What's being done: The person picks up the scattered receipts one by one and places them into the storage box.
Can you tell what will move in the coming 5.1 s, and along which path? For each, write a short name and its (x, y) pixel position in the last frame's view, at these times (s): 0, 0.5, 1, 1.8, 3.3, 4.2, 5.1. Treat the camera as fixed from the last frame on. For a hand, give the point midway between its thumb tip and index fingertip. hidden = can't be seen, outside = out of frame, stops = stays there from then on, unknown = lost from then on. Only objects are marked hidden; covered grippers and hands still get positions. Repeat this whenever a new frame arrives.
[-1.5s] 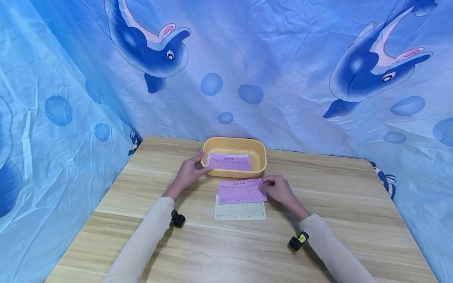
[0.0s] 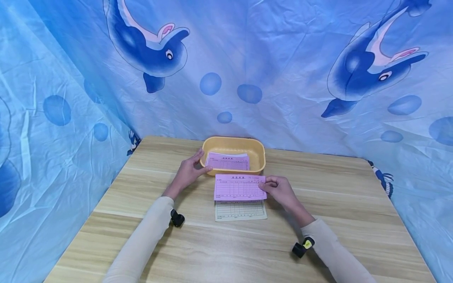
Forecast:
pink paper receipt: (240, 187) (240, 180) (241, 168) (237, 146) (227, 162) stops
right hand: (257, 186) (257, 178) (258, 164) (253, 146) (239, 154) (257, 171) (257, 194)

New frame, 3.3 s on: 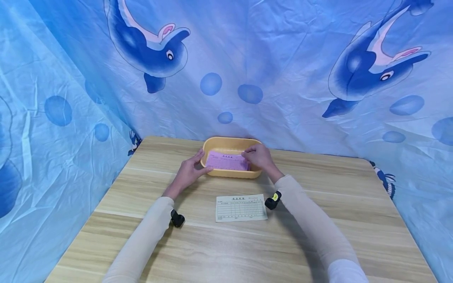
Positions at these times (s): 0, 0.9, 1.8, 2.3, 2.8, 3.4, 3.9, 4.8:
off-white paper receipt: (241, 208) (241, 208) (241, 208) (241, 208) (241, 207) (242, 205) (243, 202) (244, 192)
right hand: (240, 154) (258, 171) (258, 194) (255, 197) (255, 200) (256, 198) (257, 194) (259, 185)

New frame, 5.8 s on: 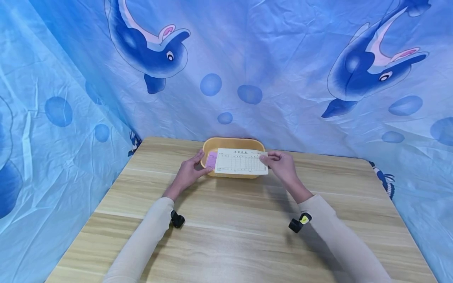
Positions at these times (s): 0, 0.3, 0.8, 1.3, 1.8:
off-white paper receipt: (241, 161) (239, 155) (233, 153) (227, 158) (224, 161)
right hand: (259, 156) (255, 150) (247, 148) (239, 151) (237, 152)

